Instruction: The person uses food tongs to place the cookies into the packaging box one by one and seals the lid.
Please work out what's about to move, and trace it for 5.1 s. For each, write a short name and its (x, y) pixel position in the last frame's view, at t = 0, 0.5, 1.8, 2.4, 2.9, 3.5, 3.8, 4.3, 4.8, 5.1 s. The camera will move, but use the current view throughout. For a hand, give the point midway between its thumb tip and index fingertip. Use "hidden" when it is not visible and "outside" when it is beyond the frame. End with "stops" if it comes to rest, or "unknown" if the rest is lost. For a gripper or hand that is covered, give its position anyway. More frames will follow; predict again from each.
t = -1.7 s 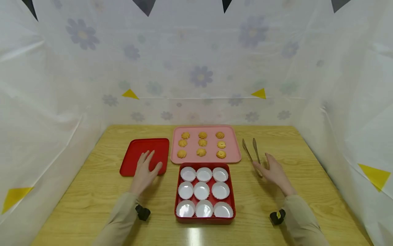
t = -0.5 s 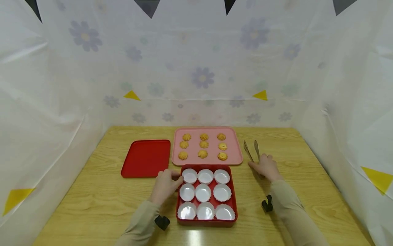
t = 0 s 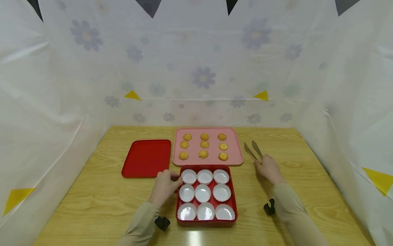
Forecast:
metal food tongs: (257, 154) (253, 154) (234, 158) (234, 158) (234, 158) (233, 158) (230, 155) (217, 157) (206, 171) (203, 172)
golden swirl cookie: (223, 156) (223, 156) (223, 156) (223, 156) (224, 156) (224, 155) (219, 152) (205, 154) (194, 170) (192, 172)
right hand: (261, 163) (258, 159) (240, 165) (239, 164) (238, 162) (238, 161) (235, 159) (223, 165) (213, 177) (210, 177)

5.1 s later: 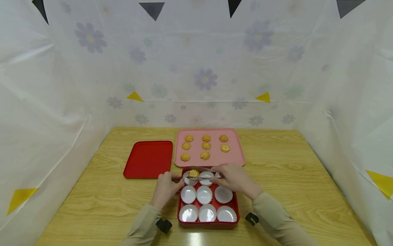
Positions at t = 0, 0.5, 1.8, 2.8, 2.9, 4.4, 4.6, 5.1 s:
metal food tongs: (205, 174) (203, 175) (207, 174) (236, 153) (236, 152) (234, 148) stops
right hand: (212, 178) (212, 181) (212, 179) (240, 159) (240, 159) (239, 151) stops

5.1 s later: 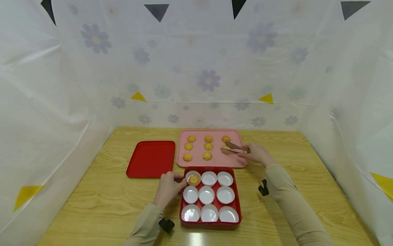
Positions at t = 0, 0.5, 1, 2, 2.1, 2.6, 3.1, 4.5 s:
metal food tongs: (236, 149) (236, 149) (236, 149) (236, 149) (236, 149) (236, 149) (238, 155) (224, 176)
golden swirl cookie: (227, 148) (227, 148) (227, 148) (227, 148) (227, 148) (225, 147) (224, 150) (210, 176)
right hand: (241, 153) (242, 153) (242, 152) (242, 153) (242, 152) (241, 155) (242, 160) (229, 181)

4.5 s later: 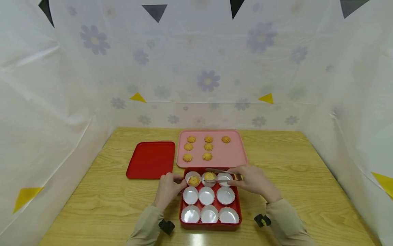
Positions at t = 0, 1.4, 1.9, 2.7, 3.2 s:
metal food tongs: (223, 176) (233, 160) (238, 149) (236, 141) (233, 139)
right hand: (229, 181) (236, 165) (243, 154) (239, 146) (237, 143)

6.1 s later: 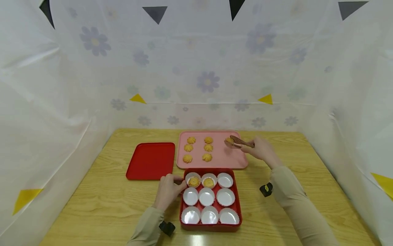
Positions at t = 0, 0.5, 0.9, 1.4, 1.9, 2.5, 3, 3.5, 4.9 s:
metal food tongs: (238, 143) (245, 155) (246, 165) (242, 174) (239, 177) (236, 177) (235, 176) (234, 176) (232, 175)
golden swirl cookie: (229, 141) (232, 149) (232, 158) (227, 168) (225, 174) (224, 176) (224, 177) (224, 178) (224, 182)
right hand: (245, 151) (251, 160) (253, 171) (248, 180) (245, 182) (241, 178) (238, 175) (238, 177) (238, 179)

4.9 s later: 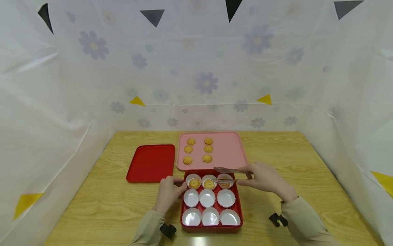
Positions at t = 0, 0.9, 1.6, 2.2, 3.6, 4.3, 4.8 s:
metal food tongs: (232, 176) (226, 158) (217, 157) (215, 156) (215, 156) (215, 154) (219, 163)
right hand: (238, 179) (231, 162) (224, 162) (222, 159) (222, 158) (221, 160) (225, 170)

